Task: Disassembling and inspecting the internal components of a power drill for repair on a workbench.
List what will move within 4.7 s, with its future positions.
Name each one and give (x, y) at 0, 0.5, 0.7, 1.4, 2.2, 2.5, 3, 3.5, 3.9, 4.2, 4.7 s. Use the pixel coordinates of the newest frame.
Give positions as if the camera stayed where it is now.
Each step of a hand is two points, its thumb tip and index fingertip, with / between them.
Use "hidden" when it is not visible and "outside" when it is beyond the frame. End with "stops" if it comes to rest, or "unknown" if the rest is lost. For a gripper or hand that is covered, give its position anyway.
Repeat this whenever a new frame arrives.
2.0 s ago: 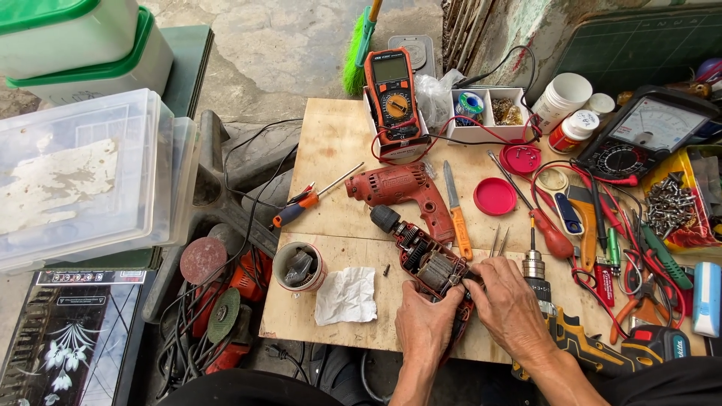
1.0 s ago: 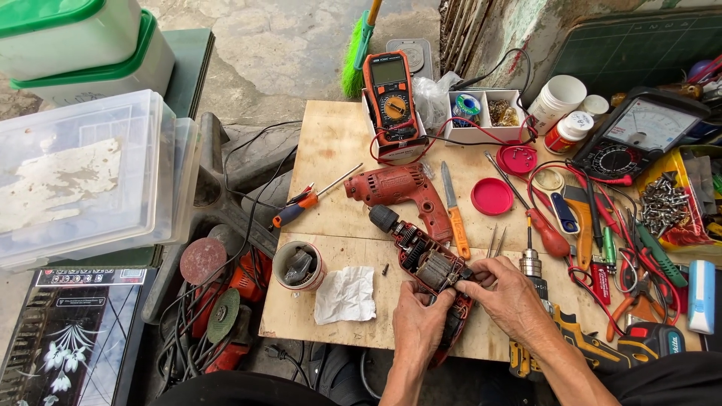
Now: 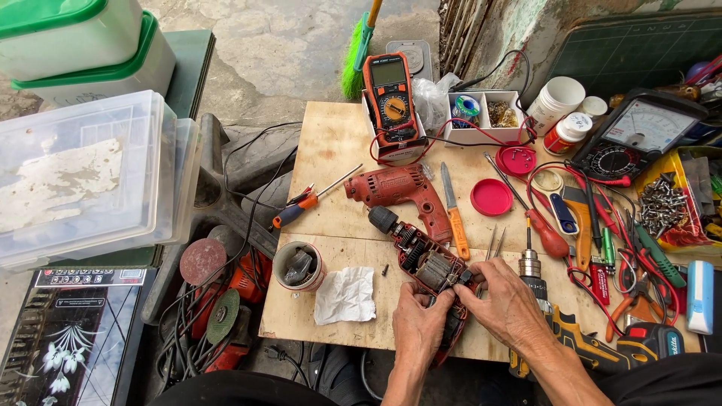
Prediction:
small black carbon brush holder: (466, 276) (474, 278) (473, 281) (470, 289) (474, 285) (475, 284) (473, 283) (479, 281) stops
left hand: (450, 289)/(430, 296) (429, 296)/(417, 281) (454, 300)/(456, 292) (465, 297)/(467, 301) (464, 286)/(471, 296) (466, 282)/(475, 294) (463, 280)/(471, 290) (475, 284)/(482, 296) (476, 282)/(483, 292) (475, 282)/(482, 295) (478, 284)/(478, 288)
right hand: (458, 289)/(469, 271) (467, 288)/(482, 271) (466, 289)/(481, 273) (469, 309)/(471, 284) (482, 287)/(477, 279) (484, 287)/(477, 277) (482, 285)/(475, 277) (488, 282)/(478, 275) (490, 280)/(480, 273) (487, 282)/(477, 274) (485, 300)/(480, 274)

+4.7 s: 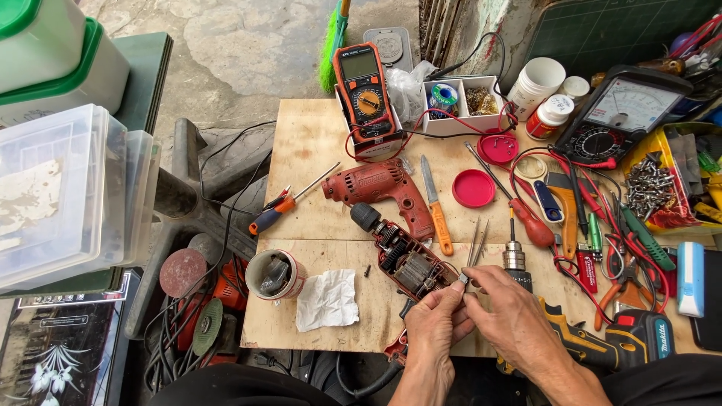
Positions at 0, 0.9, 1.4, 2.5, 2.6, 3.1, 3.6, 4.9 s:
left hand: (460, 281)/(461, 285) (451, 296)/(452, 287) (458, 289)/(458, 288) stops
right hand: (468, 297)/(464, 270) (472, 282)/(470, 276) (478, 282)/(469, 280) stops

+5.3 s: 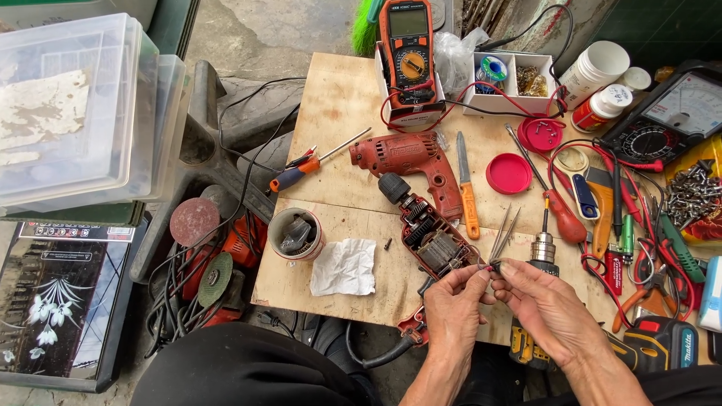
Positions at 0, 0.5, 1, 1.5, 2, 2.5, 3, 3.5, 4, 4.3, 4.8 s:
opened red drill with exposed motor: (438, 251) (438, 251) (458, 261) (459, 262) (439, 251) stops
small black carbon brush holder: (496, 266) (496, 265) (501, 260) (500, 265) (491, 268) (485, 273) (488, 271) (477, 273) (482, 274) (483, 272) (490, 274)
left hand: (485, 270)/(486, 270) (482, 274)/(489, 268) (467, 225)/(471, 218) (467, 242)/(463, 239) (475, 266)/(478, 262) (484, 284)/(478, 274) (472, 277)/(480, 271) (465, 282)/(464, 274) (472, 275)/(479, 270) (477, 280)/(473, 268) (480, 279)/(480, 270)
right hand: (504, 270)/(496, 264) (505, 268)/(495, 262) (501, 273)/(504, 255) (496, 275)/(503, 261) (491, 268)/(504, 256) (486, 290)/(499, 262) (485, 277)/(501, 258) (478, 277)/(484, 261) (483, 278)/(491, 264) (485, 282)/(496, 261) (490, 278)/(499, 261)

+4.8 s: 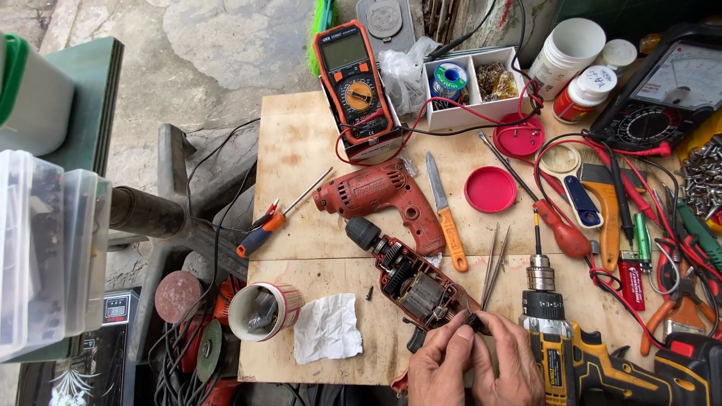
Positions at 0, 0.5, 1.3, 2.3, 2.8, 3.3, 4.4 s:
left hand: (465, 330)/(468, 313) (460, 342)/(457, 310) (462, 351)/(461, 316) (463, 353)/(457, 316) (464, 353)/(456, 315) (463, 355)/(460, 318) (460, 320)/(468, 324)
right hand: (473, 332)/(481, 310) (483, 319)/(474, 305) (491, 316)/(478, 303) stops

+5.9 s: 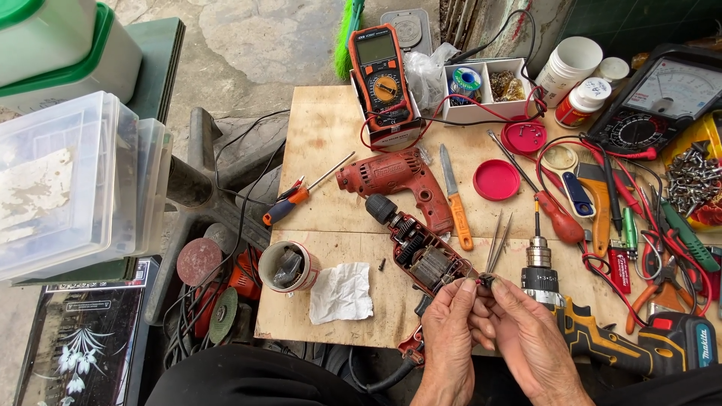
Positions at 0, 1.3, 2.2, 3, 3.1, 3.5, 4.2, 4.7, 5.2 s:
opened red drill with exposed motor: (431, 267) (431, 267) (435, 267) (447, 267) (450, 266) (448, 269) (430, 268) stops
small black carbon brush holder: (487, 280) (491, 275) (478, 270) (472, 272) (472, 273) (472, 273) (480, 275) (487, 286) (488, 288)
left hand: (469, 281)/(476, 286) (456, 308)/(470, 303) (447, 294)/(429, 300) (439, 252)/(438, 240) (450, 246)/(451, 236) (449, 249)/(450, 242) (462, 287)/(469, 278) (467, 293)/(474, 282) (462, 298)/(467, 288)
right hand: (496, 286)/(483, 283) (499, 285)/(493, 272) (477, 280)/(478, 266) (467, 282)/(475, 262) (467, 284)/(476, 262) (467, 283)/(475, 262) (478, 285)/(485, 266) (494, 294)/(485, 279) (500, 293)/(483, 286)

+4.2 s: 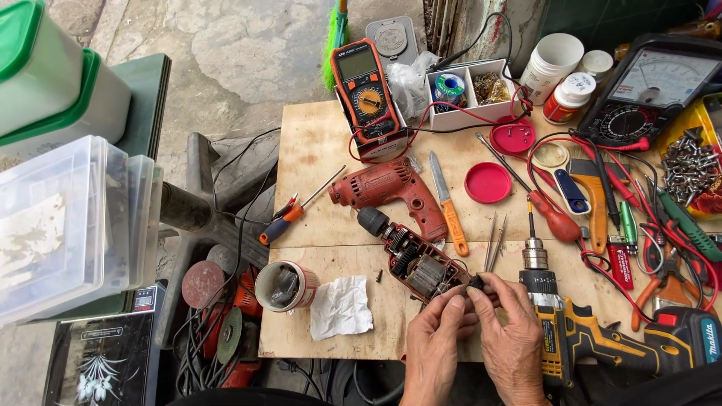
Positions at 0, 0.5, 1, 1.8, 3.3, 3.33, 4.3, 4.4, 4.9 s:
small black carbon brush holder: (476, 283) (483, 294) (487, 295) (487, 295) (485, 278) (483, 277) (477, 281) stops
left hand: (458, 298)/(466, 287) (462, 304)/(470, 292) (459, 309)/(465, 297) (464, 308)/(472, 295) (458, 353)/(422, 308) (456, 352)/(421, 306) (429, 358)/(405, 302) stops
right hand: (474, 294)/(481, 274) (492, 302)/(482, 286) (499, 300)/(482, 293) (499, 297)/(478, 291) (486, 287)/(491, 275) (485, 287)/(489, 276) (479, 290)/(479, 281) stops

